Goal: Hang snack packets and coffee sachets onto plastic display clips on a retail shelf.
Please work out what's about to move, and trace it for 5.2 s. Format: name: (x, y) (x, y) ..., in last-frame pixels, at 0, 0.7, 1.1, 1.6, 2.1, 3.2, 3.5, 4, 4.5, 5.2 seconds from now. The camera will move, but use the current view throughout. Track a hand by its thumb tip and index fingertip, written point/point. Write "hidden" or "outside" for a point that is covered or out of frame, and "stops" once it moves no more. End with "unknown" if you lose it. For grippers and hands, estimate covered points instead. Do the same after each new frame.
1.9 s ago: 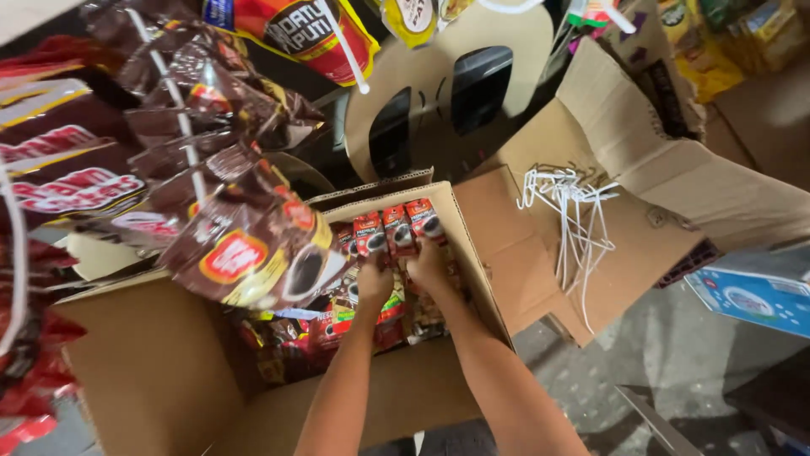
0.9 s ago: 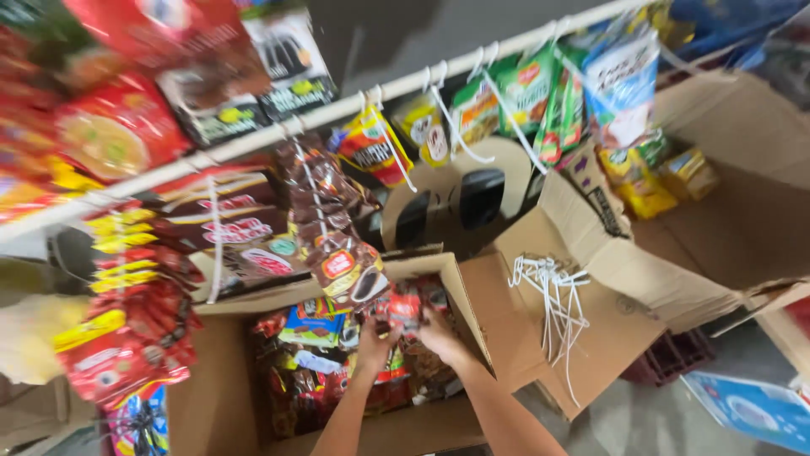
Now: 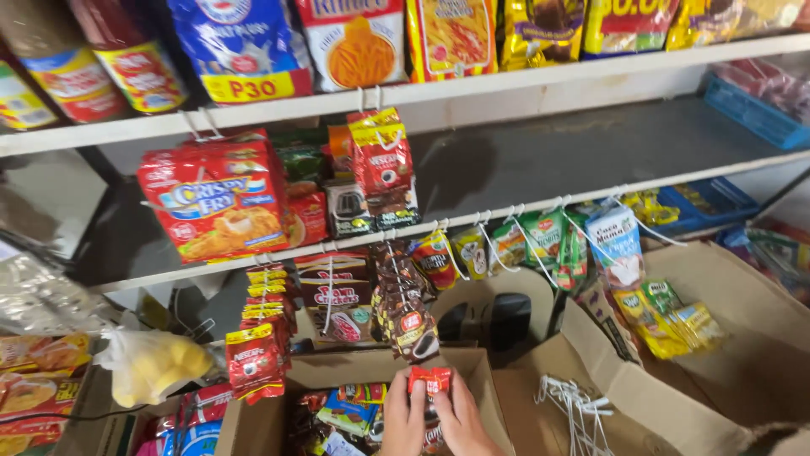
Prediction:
red Great Taste Premium coffee sachet: (430, 386) (419, 284) (415, 190) (406, 183) (408, 188) (390, 179) (389, 178) (403, 194) stops
left hand: (420, 380)/(420, 372) (402, 271)/(405, 267) (396, 150)/(386, 154) (383, 128)/(377, 141) (383, 132)/(376, 143) (365, 160)/(346, 133) (370, 191)/(350, 166) (419, 369)/(419, 364) (447, 441)/(448, 428) (440, 412)/(431, 396)
right hand: (439, 391)/(444, 366) (431, 261)/(430, 259) (432, 140)/(431, 142) (422, 121)/(420, 133) (423, 124)/(421, 137) (410, 143)/(401, 131) (413, 169)/(412, 143) (507, 323)/(505, 315) (469, 408)/(469, 405) (444, 405)/(464, 396)

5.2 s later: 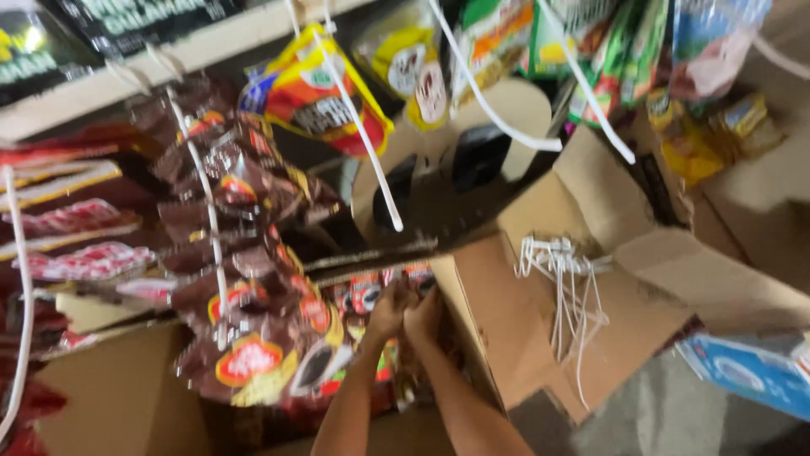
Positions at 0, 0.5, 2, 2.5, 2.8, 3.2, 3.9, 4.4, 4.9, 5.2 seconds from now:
red Great Taste Premium coffee sachet: (415, 281) (408, 289) (435, 376) (395, 406) outside hidden hidden hidden hidden hidden
left hand: (408, 296)/(395, 277) (400, 301)/(394, 277) (413, 393)/(412, 379) outside unknown
right hand: (412, 289)/(437, 273) (404, 297)/(425, 282) (436, 347)/(432, 346) (398, 417)/(386, 401) unknown

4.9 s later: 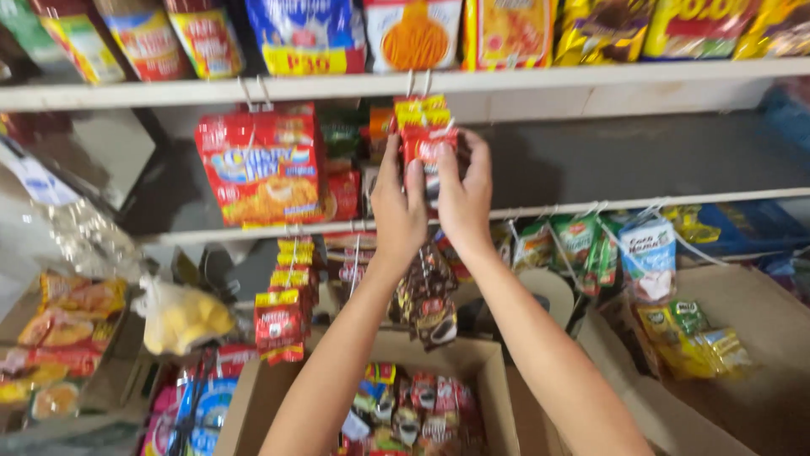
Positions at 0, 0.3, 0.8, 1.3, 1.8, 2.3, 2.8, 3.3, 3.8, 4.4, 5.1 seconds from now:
red Great Taste Premium coffee sachet: (430, 167) (423, 191) (423, 191) (423, 191) (423, 191) (423, 191) (423, 191) (423, 191) (423, 191) hidden hidden
red Great Taste Premium coffee sachet: hidden (426, 386) (426, 386) (426, 386) (423, 376) (423, 388) (417, 387) (418, 387) (429, 334) (443, 211) (443, 188)
left hand: (414, 162)/(392, 134) (393, 240)/(374, 210) (381, 374)/(383, 364) (402, 395)/(400, 385) (417, 393)/(413, 375) (417, 387)/(408, 375) (412, 387)/(399, 378) (406, 377)/(403, 363) (412, 318)/(412, 310) (426, 183)/(424, 189) (423, 147)/(424, 158)
right hand: (444, 148)/(454, 133) (431, 236)/(461, 211) (409, 378)/(414, 365) (436, 409)/(437, 402) (429, 391)/(423, 379) (425, 388)/(433, 377) (424, 382)/(422, 378) (424, 379)/(422, 371) (439, 313)/(438, 310) (469, 175)/(464, 180) (461, 136)/(457, 144)

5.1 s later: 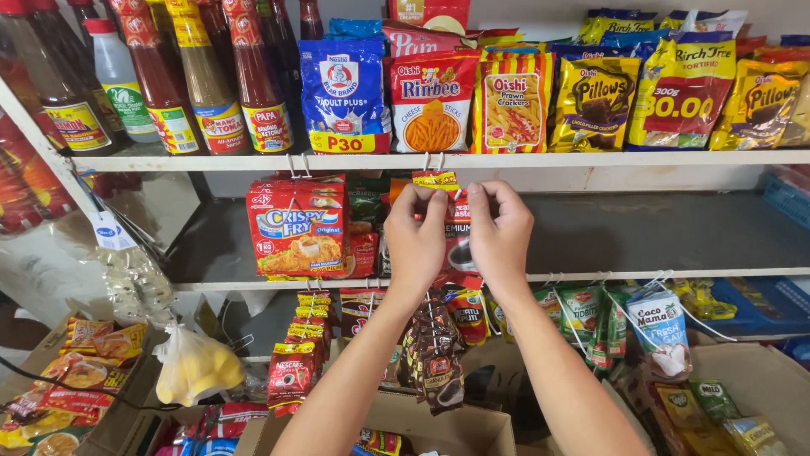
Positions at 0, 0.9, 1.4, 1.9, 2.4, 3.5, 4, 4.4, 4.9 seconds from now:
red Great Taste Premium coffee sachet: (458, 234) (454, 241) (462, 265) stops
red Great Taste Premium coffee sachet: hidden hidden hidden (475, 438) outside outside outside outside outside
left hand: (442, 193)/(442, 203) (437, 216)/(419, 191) (465, 339)/(436, 301) outside outside outside outside outside (429, 431)/(431, 430)
right hand: (474, 186)/(471, 193) (476, 208)/(475, 206) (531, 318)/(536, 305) (537, 450)/(540, 446) outside outside outside outside (454, 433)/(448, 428)

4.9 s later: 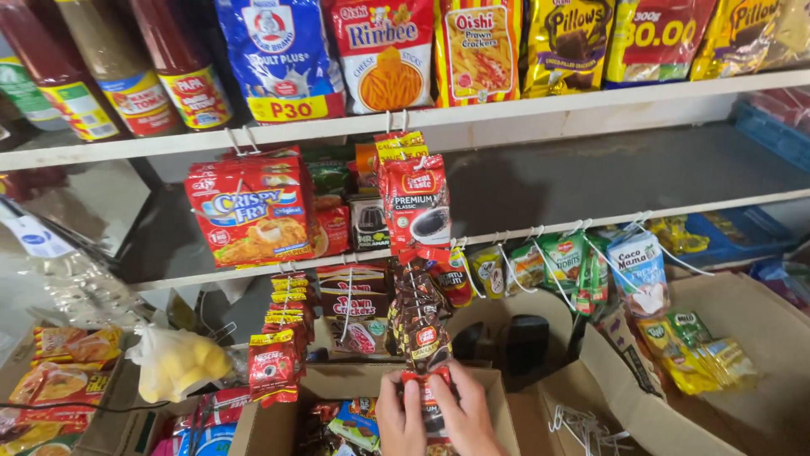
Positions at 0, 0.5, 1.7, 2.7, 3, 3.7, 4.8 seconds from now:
red Great Taste Premium coffee sachet: (429, 403) (434, 320) (428, 214) (406, 214) stops
left hand: (409, 380)/(411, 379) (404, 286)/(407, 288) (394, 172)/(389, 168) (378, 305)/(367, 267) (353, 395)/(361, 375) outside outside
right hand: (433, 379)/(428, 375) (439, 285)/(440, 281) (429, 162)/(434, 163) (475, 288)/(472, 255) (412, 406)/(414, 387) outside outside

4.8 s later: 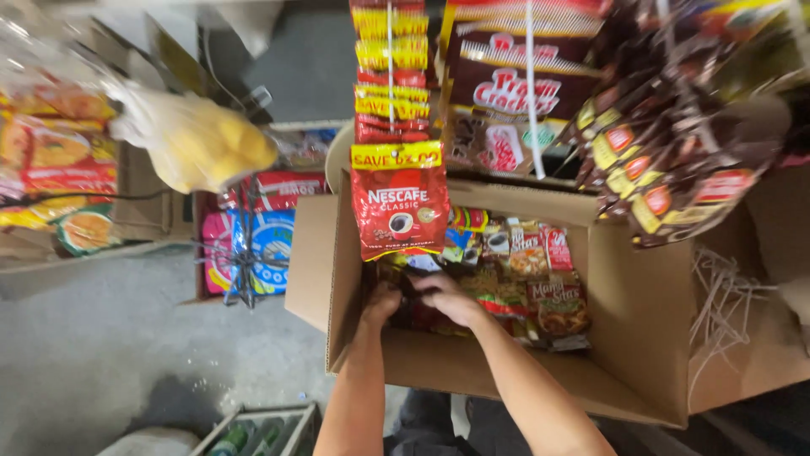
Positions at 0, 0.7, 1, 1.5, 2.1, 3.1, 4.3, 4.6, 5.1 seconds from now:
yellow and brown Blend 45 coffee sachet: (408, 294) (427, 280) (478, 285) (724, 213) outside outside outside hidden hidden
left hand: (400, 291)/(401, 282) (418, 274)/(417, 268) (485, 295)/(477, 278) unknown
right hand: (426, 301)/(416, 286) (466, 333)/(471, 308) (542, 362)/(542, 300) unknown

